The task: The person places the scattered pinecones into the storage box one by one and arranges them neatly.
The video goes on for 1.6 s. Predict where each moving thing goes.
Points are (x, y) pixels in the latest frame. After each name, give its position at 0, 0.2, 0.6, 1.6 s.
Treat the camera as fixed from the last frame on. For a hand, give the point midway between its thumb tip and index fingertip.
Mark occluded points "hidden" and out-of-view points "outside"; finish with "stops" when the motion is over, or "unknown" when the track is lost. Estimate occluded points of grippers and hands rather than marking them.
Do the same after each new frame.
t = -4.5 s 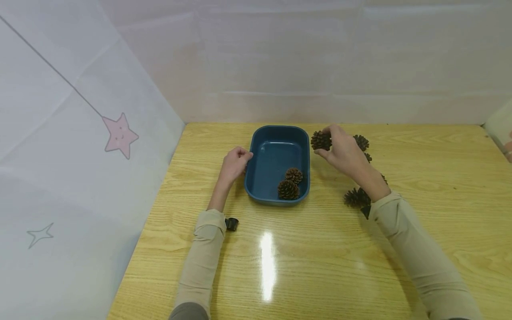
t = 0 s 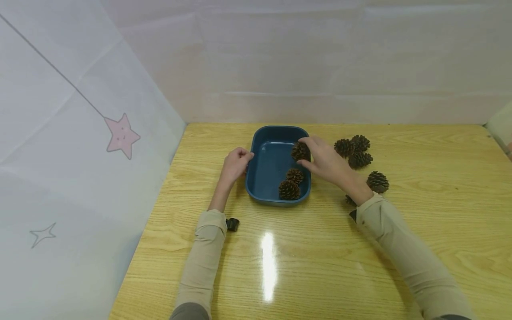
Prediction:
brown pinecone: (301, 152) (300, 154) (299, 155) (290, 156)

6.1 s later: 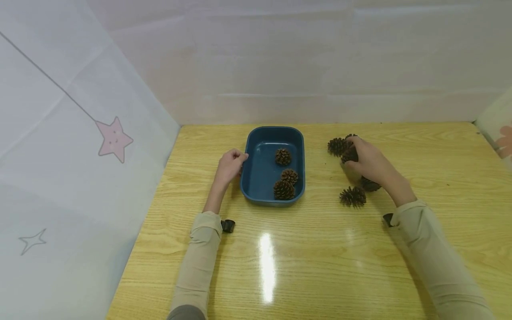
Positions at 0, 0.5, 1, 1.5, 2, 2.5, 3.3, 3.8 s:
dark brown pinecone: (350, 156) (349, 152) (345, 149) (342, 148) (337, 146) (332, 145) (323, 144) (318, 144)
right hand: (339, 151) (337, 147) (334, 148) (330, 148) (325, 146) (320, 146) (310, 145) (307, 146)

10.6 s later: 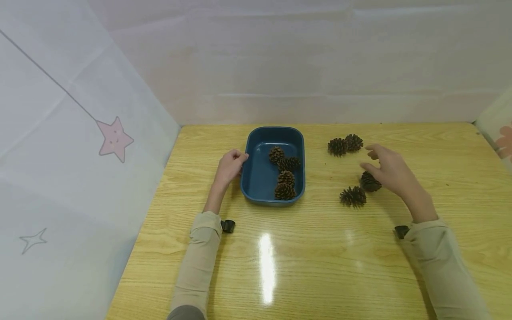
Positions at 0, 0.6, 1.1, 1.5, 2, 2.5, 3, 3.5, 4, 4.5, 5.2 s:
round dark pinecone: (370, 181) (370, 181) (370, 181) (370, 181) (370, 181) (369, 181) (368, 180) (368, 179) (369, 176) (370, 172) (369, 165)
right hand: (356, 156) (359, 157) (360, 159) (359, 160) (358, 165) (356, 170) (354, 172) (354, 171) (355, 170) (357, 166) (357, 160)

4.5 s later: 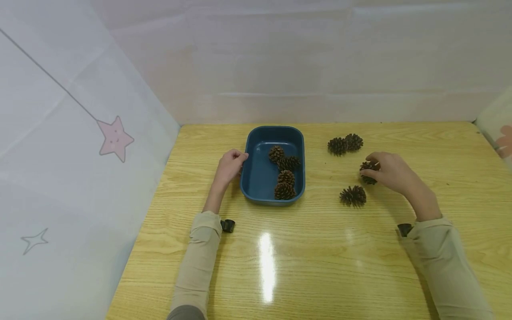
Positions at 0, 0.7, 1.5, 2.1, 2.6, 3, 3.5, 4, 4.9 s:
round dark pinecone: (370, 172) (369, 165) (366, 160) (363, 156) (358, 155) (354, 154) (350, 153) (342, 151) (328, 150)

